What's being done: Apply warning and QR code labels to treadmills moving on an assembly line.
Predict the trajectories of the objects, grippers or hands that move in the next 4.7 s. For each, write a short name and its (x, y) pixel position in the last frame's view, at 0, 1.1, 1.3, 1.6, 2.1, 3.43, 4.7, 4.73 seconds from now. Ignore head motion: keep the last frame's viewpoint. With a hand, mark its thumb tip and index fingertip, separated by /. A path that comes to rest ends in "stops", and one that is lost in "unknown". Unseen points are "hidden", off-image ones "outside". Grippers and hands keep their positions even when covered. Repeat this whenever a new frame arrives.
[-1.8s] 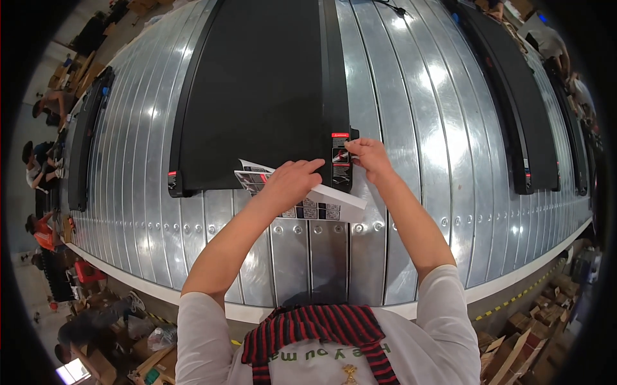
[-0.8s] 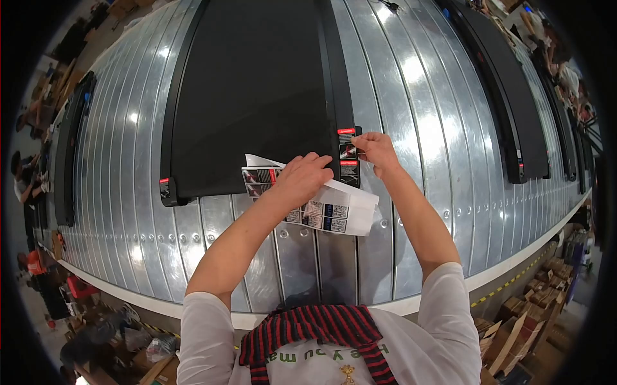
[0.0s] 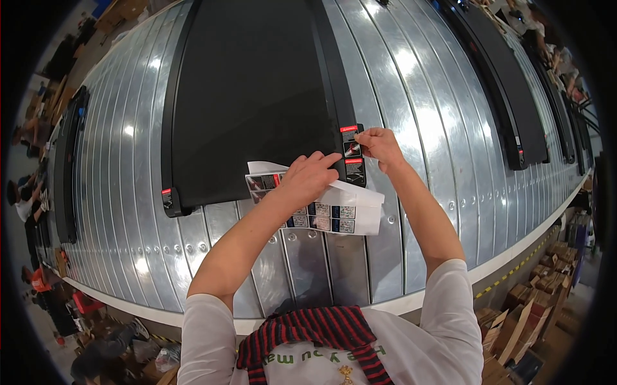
bunch of white sticker sheets: (318, 204) (316, 201) (310, 189) (224, 197) (160, 300) (119, 305) (106, 288) (105, 285)
left hand: (323, 183)/(326, 182) (330, 184)/(332, 182) (314, 172)/(317, 171) (196, 201)/(205, 185) (138, 304)/(142, 284) (114, 302)/(117, 294) (103, 289)/(104, 278) (102, 287)/(102, 275)
right hand: (355, 135)/(357, 139) (348, 141)/(371, 129) (367, 117)/(380, 121) (323, 171)/(314, 155) (184, 275)/(176, 256) (119, 308)/(114, 298) (108, 291)/(109, 285) (108, 289)/(109, 284)

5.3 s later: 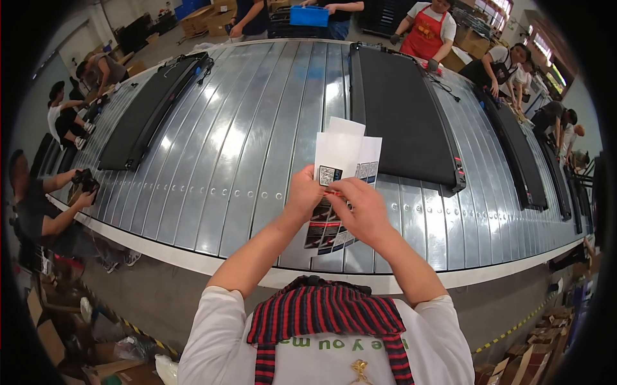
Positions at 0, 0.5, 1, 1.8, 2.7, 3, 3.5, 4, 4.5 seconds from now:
bunch of white sticker sheets: (341, 183) (378, 195) (322, 214) (319, 192) (333, 177) stops
blue and white QR code label: (330, 176) (385, 201) (409, 170) (366, 143) (360, 144) stops
left hand: (337, 179)/(334, 172) (378, 196)/(377, 192) (317, 200)/(318, 193) (332, 181)/(331, 180) (345, 166)/(348, 167) (343, 166)/(346, 165) (343, 163)/(347, 161) (349, 162)/(352, 161) (351, 162)/(353, 162)
right hand: (337, 190)/(336, 184) (390, 197)/(390, 195) (415, 172)/(416, 173) (372, 147)/(371, 150) (365, 148)/(368, 152) (365, 149)/(367, 152) (366, 149)/(368, 152) (365, 148)/(367, 151) (368, 151)/(372, 145)

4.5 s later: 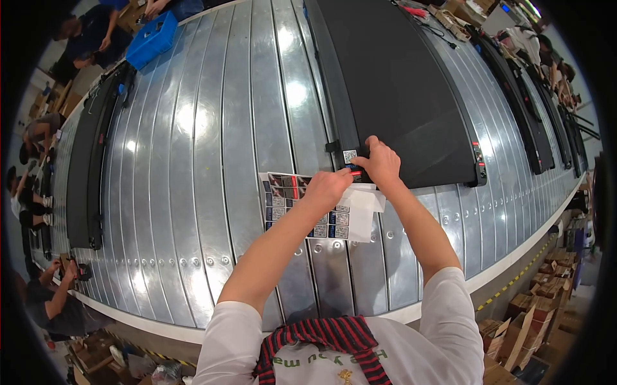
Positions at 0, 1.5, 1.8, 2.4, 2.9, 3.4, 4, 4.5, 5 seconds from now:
bunch of white sticker sheets: (320, 209) (153, 368) (130, 370) (123, 354) (121, 336) (132, 347) (145, 355) (178, 320) (141, 303)
blue and white QR code label: (350, 159) (364, 167) stops
left hand: (341, 186)/(344, 183) (145, 373)/(139, 362) (127, 373)/(124, 363) (118, 361)/(121, 347) (129, 349)/(135, 338) (141, 362)/(149, 357) (155, 369)/(163, 360) (187, 349)/(193, 334) (142, 313)/(142, 302)
right hand: (360, 159)/(365, 148) (157, 360)/(157, 357) (135, 366)/(126, 358) (125, 352)/(120, 342) (146, 357)/(146, 351) (156, 362)/(156, 357) (169, 366)/(172, 363) (203, 342)/(205, 340) (187, 319)/(191, 315)

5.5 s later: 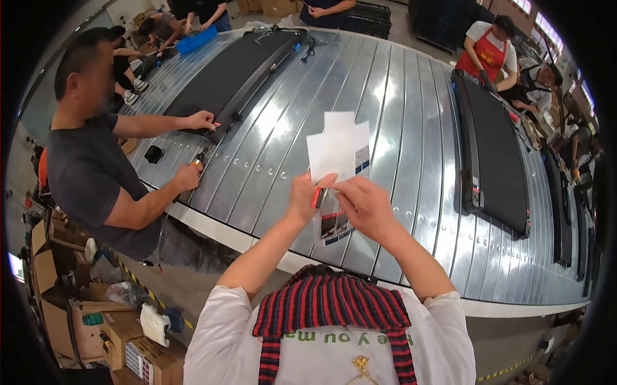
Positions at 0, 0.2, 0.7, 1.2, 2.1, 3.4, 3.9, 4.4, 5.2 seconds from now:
bunch of white sticker sheets: (337, 173) (340, 167) (324, 195) (324, 202) (310, 237) (296, 332) (302, 328) (322, 321) (317, 319)
red and black warning label: (321, 197) (319, 200) (400, 140) (353, 159) (314, 200) (289, 317) (293, 322) (312, 314) (310, 308)
left hand: (334, 176)/(333, 175) (334, 178)/(333, 179) (299, 198)/(304, 192) (299, 217)/(301, 210) (292, 243)/(297, 234) (286, 344)/(287, 330) (296, 341)/(300, 326) (309, 333)/(313, 318) (306, 333)/(310, 319)
right hand: (343, 197)/(340, 189) (333, 197)/(328, 189) (377, 191)/(399, 151) (354, 196)/(362, 172) (335, 232)/(324, 206) (320, 327)/(297, 317) (329, 332)/(301, 322) (344, 326)/(321, 315) (340, 321)/(317, 309)

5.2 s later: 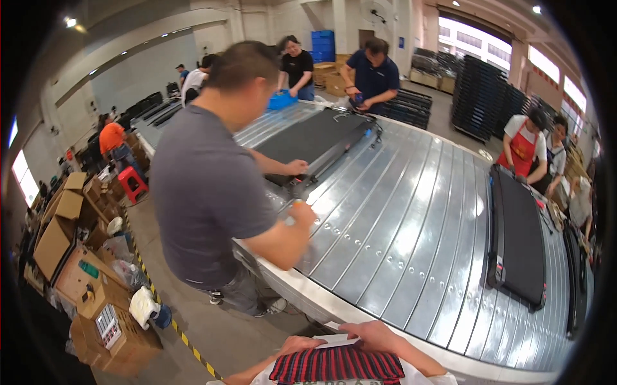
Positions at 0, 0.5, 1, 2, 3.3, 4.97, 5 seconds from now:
bunch of white sticker sheets: (335, 341) (329, 338) (304, 336) (248, 272) (271, 204) (285, 196) (285, 196)
red and black warning label: (334, 325) (327, 320) (289, 318) (237, 240) (302, 173) (302, 167) (302, 167)
left hand: (317, 354)/(326, 343) (311, 351)/(321, 340) (291, 350)/(297, 339) (240, 284)/(244, 273) (272, 198)/(275, 200) (289, 190)/(293, 191) (290, 190)/(293, 191)
right hand: (357, 345)/(340, 327) (349, 345)/(335, 327) (324, 341)/(307, 323) (266, 268)/(252, 256) (315, 188)/(315, 189) stops

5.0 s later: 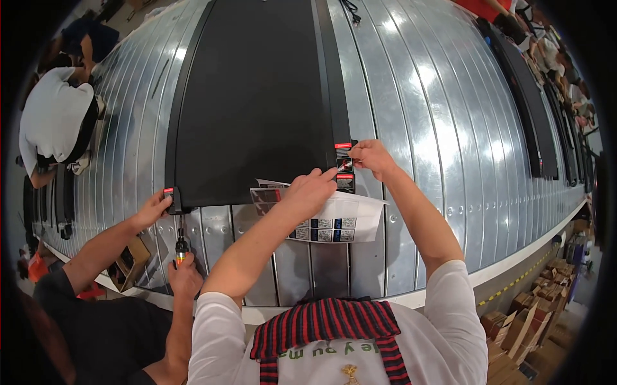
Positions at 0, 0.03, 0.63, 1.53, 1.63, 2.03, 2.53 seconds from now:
bunch of white sticker sheets: (323, 214) (323, 214) (320, 214) (323, 239) (322, 239) (300, 243) (173, 177)
left hand: (318, 196)/(324, 192) (318, 196)/(325, 192) (320, 194)/(327, 191) (308, 235)/(309, 229) (296, 245)/(295, 238) (277, 254)/(276, 241) (150, 212)/(158, 194)
right hand: (349, 152)/(351, 155) (350, 152)/(351, 155) (348, 152)/(350, 154) (357, 154)/(354, 168) (359, 171)/(356, 181) (346, 231)/(348, 240) (345, 230)/(347, 239)

